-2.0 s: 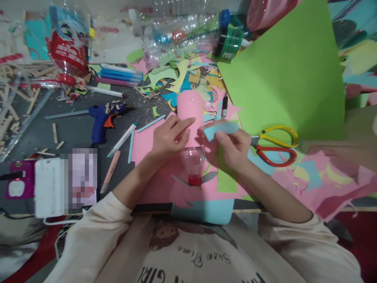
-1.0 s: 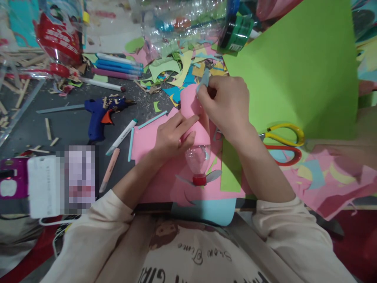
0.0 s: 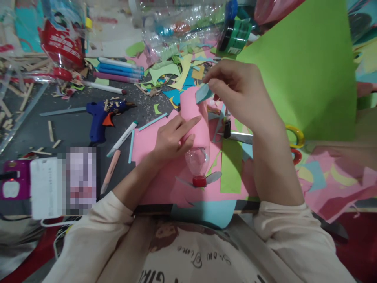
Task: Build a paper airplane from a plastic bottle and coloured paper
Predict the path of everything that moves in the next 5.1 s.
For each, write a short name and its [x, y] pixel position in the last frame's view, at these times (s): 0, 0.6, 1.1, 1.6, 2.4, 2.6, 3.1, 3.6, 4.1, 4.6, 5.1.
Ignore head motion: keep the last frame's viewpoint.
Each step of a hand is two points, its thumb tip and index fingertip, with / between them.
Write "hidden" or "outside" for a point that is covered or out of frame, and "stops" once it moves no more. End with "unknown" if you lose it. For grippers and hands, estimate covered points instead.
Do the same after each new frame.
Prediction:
light blue paper tail piece: [203, 93] [200, 93] [197, 94] stops
right hand: [210, 87]/[206, 91] [199, 94]/[199, 93] [203, 96]/[194, 102] [198, 103]/[190, 107] [206, 101]/[198, 67] [203, 99]/[199, 67] [203, 93]/[209, 83] [202, 100]/[198, 78] [202, 96]/[195, 81] [203, 82]/[198, 79] [211, 95]/[204, 78]

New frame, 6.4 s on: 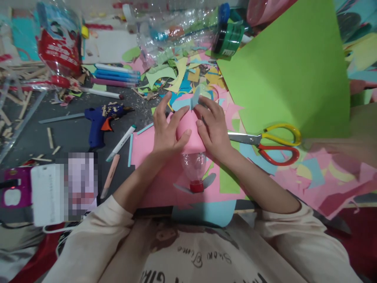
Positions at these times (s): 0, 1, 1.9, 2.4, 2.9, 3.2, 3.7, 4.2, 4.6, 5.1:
pink paper-wrapped plastic bottle with red cap: [192, 141] [191, 143] [190, 142] [190, 143] [190, 143] [190, 143] [190, 142] [190, 143] [191, 142] [183, 132]
light blue paper tail piece: [191, 102] [189, 104] [189, 103] [189, 104] [190, 104] [190, 103] [190, 102] [190, 102] [190, 103] [185, 90]
left hand: [190, 139]/[188, 108] [188, 141]/[188, 107] [189, 140]/[185, 105] [188, 141]/[184, 108] [189, 138]/[186, 105] [188, 138]/[189, 106] [187, 135]/[190, 106] [187, 133]/[190, 105] [186, 133]/[188, 103] [165, 122]/[172, 106]
right hand: [196, 124]/[188, 107] [194, 126]/[185, 106] [194, 126]/[186, 105] [194, 126]/[186, 104] [193, 127]/[193, 96] [194, 127]/[196, 96] [195, 125]/[203, 92] [194, 126]/[197, 95] [196, 126]/[192, 102] [218, 112]/[211, 103]

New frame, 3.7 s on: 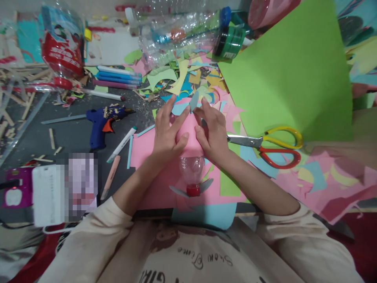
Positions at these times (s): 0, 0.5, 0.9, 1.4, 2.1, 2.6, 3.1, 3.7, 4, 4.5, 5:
pink paper-wrapped plastic bottle with red cap: [191, 145] [191, 145] [192, 145] [184, 134] stops
light blue paper tail piece: [191, 105] [191, 104] [191, 105] [186, 93] stops
pink paper wing with blue edge strip: [150, 136] [150, 136] [150, 136] [150, 136] [160, 140] [138, 125] [195, 127] [233, 130] [234, 127] [233, 125] [230, 125]
blue hot glue gun: [101, 118] [101, 118] [101, 118] [101, 118] [101, 118] [101, 118] [101, 118] [101, 118] [103, 118] [96, 110] [150, 126]
left hand: [188, 137]/[191, 108] [187, 136]/[191, 107] [187, 135]/[189, 106] [166, 125]/[173, 109] [154, 131]/[154, 127] [115, 116]/[114, 114] [185, 138]/[187, 136] [147, 139]/[148, 126] [112, 131]/[99, 130] [107, 128]/[86, 117] [160, 138]/[148, 128]
right hand: [195, 128]/[204, 95] [195, 128]/[198, 98] [197, 128]/[193, 104] [219, 115]/[212, 106] [197, 165]/[186, 156] [195, 165]/[183, 148] [201, 170]/[193, 160] [216, 135]/[215, 147] [215, 134]/[220, 150] [213, 135]/[212, 144] [211, 136]/[209, 142]

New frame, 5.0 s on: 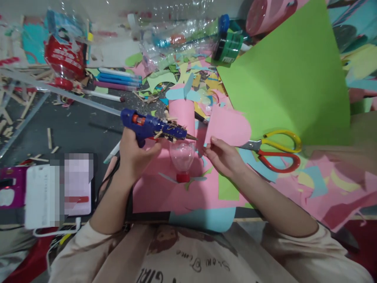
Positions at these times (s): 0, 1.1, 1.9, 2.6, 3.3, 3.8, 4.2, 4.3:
blue hot glue gun: [148, 127] [159, 135] [156, 134] [151, 132] [146, 130] [143, 128] stops
left hand: [158, 140]/[146, 129] [157, 143]/[148, 140] [155, 143]/[147, 138] [153, 140]/[145, 137] [150, 139]/[141, 134] [150, 136]/[141, 129] [147, 135]/[138, 128] [147, 135]/[137, 126]
right hand: [209, 138]/[208, 145] [210, 136]/[210, 149] [208, 139]/[209, 151] [204, 142]/[210, 154] [204, 146]/[206, 153] [203, 148]/[205, 155] stops

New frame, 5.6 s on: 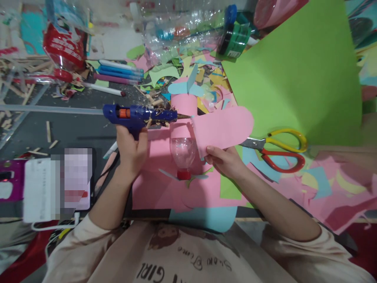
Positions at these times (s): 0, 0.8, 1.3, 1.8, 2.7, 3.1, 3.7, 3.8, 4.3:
pink paper-wrapped plastic bottle with red cap: [183, 132] [183, 132] [183, 132] [189, 145] stops
light blue paper tail piece: [187, 87] [187, 87] [187, 87] [176, 103] [178, 104] stops
pink paper wing with blue edge strip: [223, 130] [237, 122] [239, 120] [234, 124] [229, 124] stops
blue hot glue gun: [134, 117] [90, 103] [92, 112] stops
left hand: [145, 128]/[137, 118] [108, 117]/[89, 110] [146, 122]/[149, 110] [174, 146]/[182, 129] [183, 154]/[187, 129] stops
right hand: [202, 147]/[207, 156] [212, 136]/[215, 146] [219, 132]/[214, 133] [214, 139]/[206, 128] [205, 138]/[208, 146] [204, 138]/[207, 146] [203, 139]/[207, 145] [203, 139]/[207, 145] [204, 140]/[207, 148]

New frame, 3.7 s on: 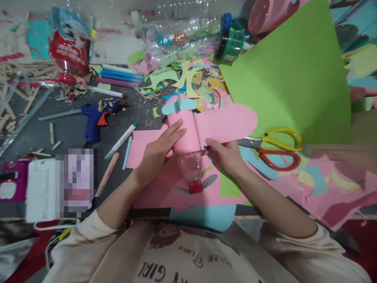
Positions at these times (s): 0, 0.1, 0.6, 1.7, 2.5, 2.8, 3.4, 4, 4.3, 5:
right hand: [202, 139]/[206, 145] [201, 139]/[206, 145] [202, 139]/[206, 148] [201, 149]/[199, 145] [200, 149]/[196, 146] [200, 149]/[195, 146] [199, 149]/[194, 142] [201, 147]/[195, 140] [201, 147]/[194, 137] [200, 147]/[196, 143]

